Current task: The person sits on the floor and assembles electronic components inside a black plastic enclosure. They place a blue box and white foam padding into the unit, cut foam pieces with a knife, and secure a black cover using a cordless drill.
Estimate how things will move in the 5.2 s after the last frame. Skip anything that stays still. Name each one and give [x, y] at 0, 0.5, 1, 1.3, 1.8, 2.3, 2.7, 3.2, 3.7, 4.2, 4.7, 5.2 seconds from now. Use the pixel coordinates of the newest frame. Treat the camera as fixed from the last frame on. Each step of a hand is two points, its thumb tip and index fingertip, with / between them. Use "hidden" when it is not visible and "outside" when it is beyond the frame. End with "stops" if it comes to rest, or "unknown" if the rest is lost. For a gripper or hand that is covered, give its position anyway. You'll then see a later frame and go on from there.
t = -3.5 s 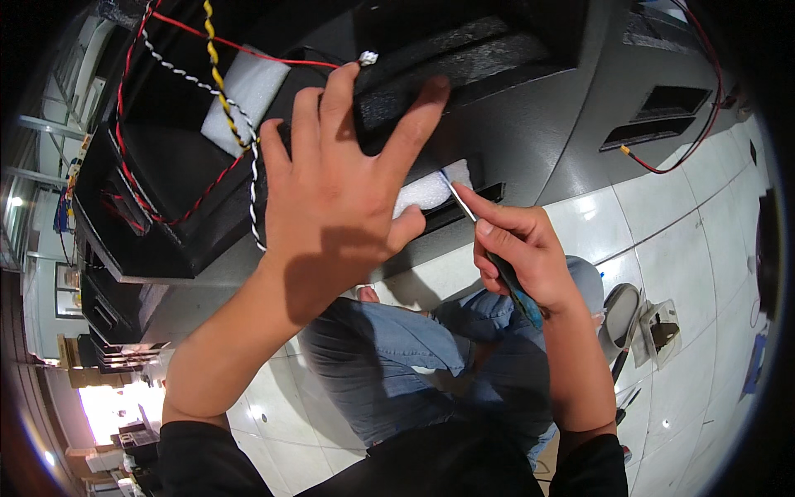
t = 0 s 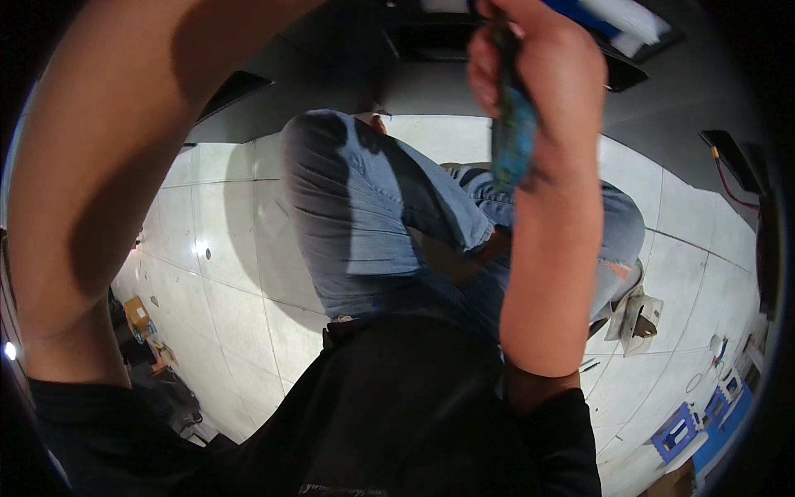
green and blue scissors: [509, 87] [510, 160] [521, 116] [497, 173] [602, 178] [611, 161] [600, 147] [651, 134] [630, 205] [535, 141] [531, 106] [511, 60]
white foam padding strip: [615, 12] [601, 14] [615, 13] [589, 2] outside [563, 2] [562, 0] outside outside outside outside outside
right hand: outside/[480, 11] [496, 48]/[480, 114] [513, 15]/[496, 55] [482, 97]/[468, 130] [595, 130]/[584, 165] [616, 108]/[588, 154] [604, 59]/[582, 110] [602, 50]/[625, 86] [628, 123]/[603, 165] [506, 41]/[499, 101] [499, 14]/[497, 67] outside/[472, 21]

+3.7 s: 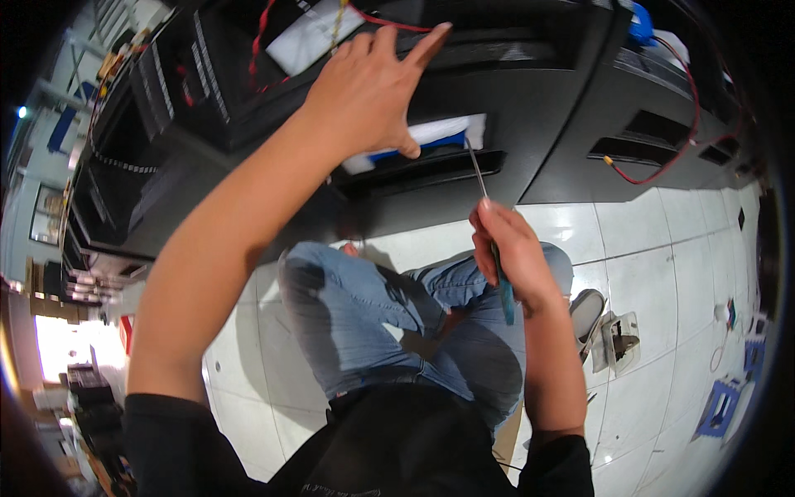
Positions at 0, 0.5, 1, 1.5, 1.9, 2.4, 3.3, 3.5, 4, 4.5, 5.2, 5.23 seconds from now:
green and blue scissors: [494, 246] [415, 235] [406, 216] [398, 192] [475, 264] [469, 220] [445, 200] [443, 214] [424, 211] [416, 206] [418, 193] [418, 194]
left hand: [406, 133]/[443, 31] [408, 123]/[439, 22] [404, 107]/[429, 25] unknown
right hand: [471, 198]/[469, 231] [386, 186]/[393, 219] [379, 172]/[386, 202] [367, 147]/[373, 176] [475, 261]/[465, 260] [458, 234]/[465, 239] [428, 191]/[433, 211] [417, 204]/[434, 206] [437, 184]/[397, 203] [422, 178]/[422, 187] [414, 165]/[415, 175] [415, 164]/[416, 173]

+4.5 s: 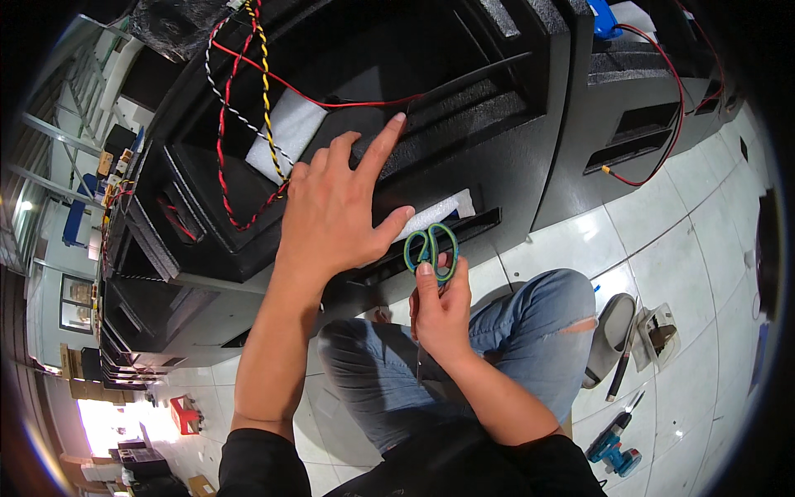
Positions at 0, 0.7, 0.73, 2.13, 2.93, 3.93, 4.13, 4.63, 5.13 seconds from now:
green and blue scissors: [425, 288] [424, 274] [424, 274] [386, 274] [372, 241] [402, 262] [407, 268] [408, 241] [639, 363]
white foam padding strip: [425, 216] [429, 211] [430, 211] [392, 221] [413, 188] [366, 217] [380, 220] [393, 213] [393, 213]
left hand: [404, 212]/[394, 121] [419, 198]/[368, 135] [419, 198]/[367, 136] [381, 190]/[336, 156] [378, 181]/[325, 147] [358, 167]/[291, 116] [370, 172]/[322, 134] [377, 183]/[328, 144] [427, 276]/[428, 240]
right hand: [424, 262]/[426, 267] [414, 249]/[419, 255] [414, 248]/[418, 253] [376, 267]/[392, 261] [360, 236]/[373, 238] [379, 189]/[384, 211] [395, 206]/[396, 215] [403, 245]/[412, 236] [636, 373]/[648, 356]

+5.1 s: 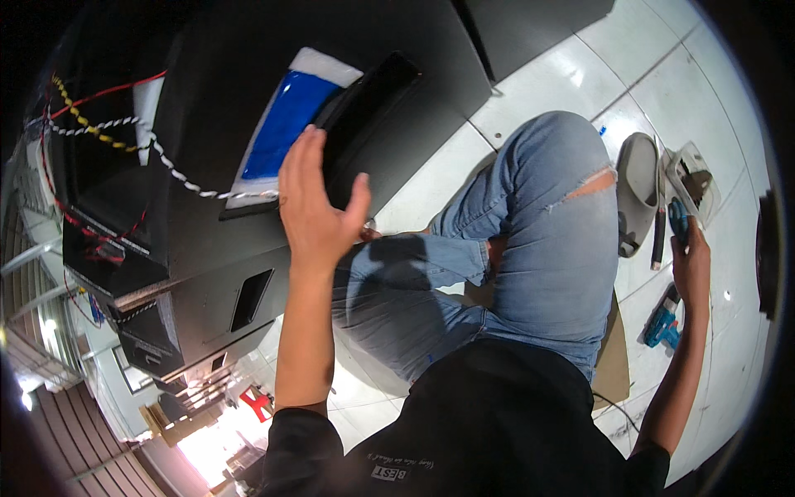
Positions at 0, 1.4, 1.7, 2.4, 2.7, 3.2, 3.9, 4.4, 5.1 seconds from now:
white rectangular foam piece: [148, 112] [148, 112] [148, 112] [160, 144] [378, 184] [327, 129] [320, 125] [330, 132] [295, 140]
left hand: [356, 175]/[327, 133] [381, 289]/[358, 274] [379, 285]/[358, 272] [372, 289]/[357, 274] [368, 242]/[357, 203] [322, 173]/[299, 167] [305, 162]/[302, 193] [309, 169]/[337, 186] [357, 135]/[322, 100]
right hand: [680, 238]/[689, 214] [574, 180]/[597, 150] [287, 202]/[267, 195] [176, 164]/[142, 160] [416, 185]/[376, 184] [377, 119]/[370, 78] [386, 87]/[389, 66] [391, 108]/[415, 96] [530, 157]/[540, 149]

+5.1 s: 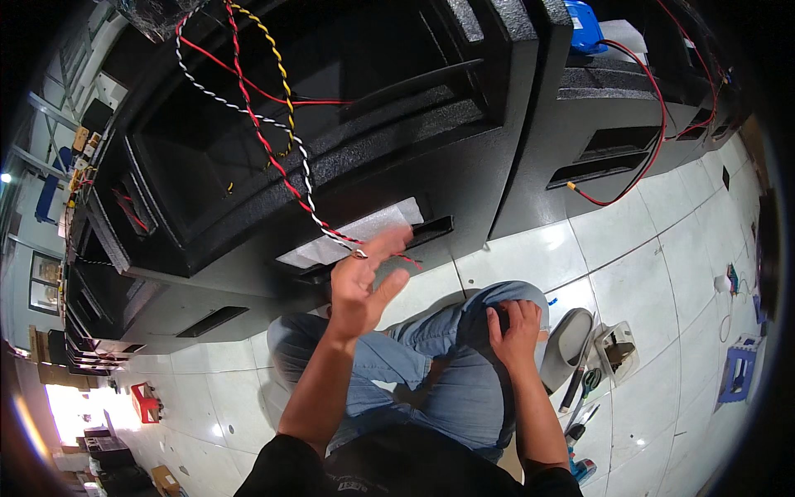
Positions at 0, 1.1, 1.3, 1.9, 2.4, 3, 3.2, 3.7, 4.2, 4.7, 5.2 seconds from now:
white rectangular foam piece: [352, 235] [352, 235] [352, 235] [344, 260] [373, 262] [373, 384] [399, 401] [292, 376] [299, 404] stops
long knife with black handle: [578, 373] [578, 373] [578, 373] [578, 373] [578, 373] [578, 373] [578, 373] [551, 375] [497, 377] [303, 377] [312, 383]
left hand: [399, 262]/[385, 221] [354, 273]/[363, 270] [353, 258]/[369, 258] [363, 262]/[368, 256] [380, 300]/[356, 285] [383, 430]/[371, 386] [376, 416]/[362, 358] [319, 389]/[264, 361] [331, 405]/[283, 384] [341, 406]/[284, 379] [330, 407]/[286, 377]
right hand: [493, 311]/[502, 307] [495, 309]/[502, 309] [494, 308]/[503, 307] [508, 305]/[515, 302] [501, 305]/[509, 302] [375, 412]/[383, 365] [404, 426]/[412, 389] [566, 381]/[577, 375] [489, 442]/[500, 417] [325, 435]/[325, 413] [335, 435]/[340, 426]

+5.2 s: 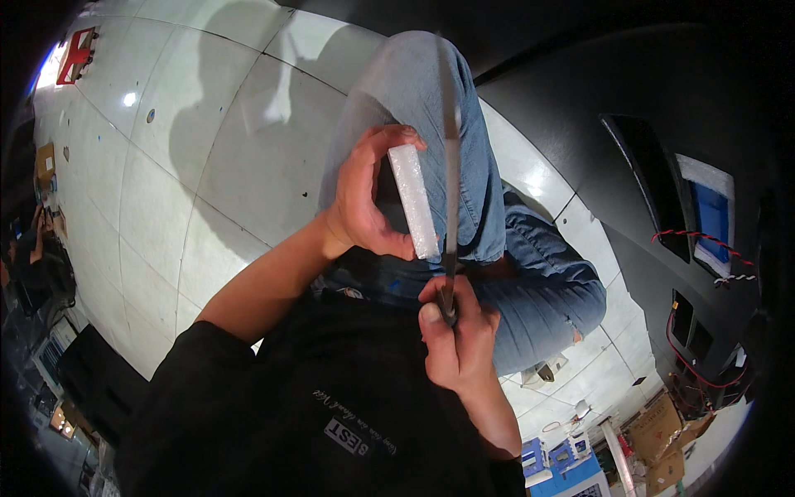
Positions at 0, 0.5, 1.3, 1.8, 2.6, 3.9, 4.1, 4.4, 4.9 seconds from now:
white rectangular foam piece: [414, 201] [420, 197] [407, 195] [412, 198] [415, 197] [380, 186] [381, 188] [385, 171] [376, 175]
long knife with black handle: [452, 193] [453, 184] [422, 195] [429, 198] [435, 197] [368, 191] [375, 203] [391, 171] [405, 152]
left hand: [428, 242]/[406, 135] [432, 240]/[414, 136] [424, 238]/[401, 132] [421, 239]/[402, 133] [425, 240]/[410, 135] [417, 232]/[387, 129] [420, 231]/[392, 129] [389, 212]/[392, 127] [344, 212]/[390, 150]
right hand: [422, 306]/[428, 288] [418, 298]/[423, 298] [410, 305]/[418, 297] [414, 309]/[421, 300] [422, 311]/[431, 315] [389, 297]/[409, 294] [393, 299]/[411, 298] [404, 268]/[416, 272] [410, 275]/[447, 269]

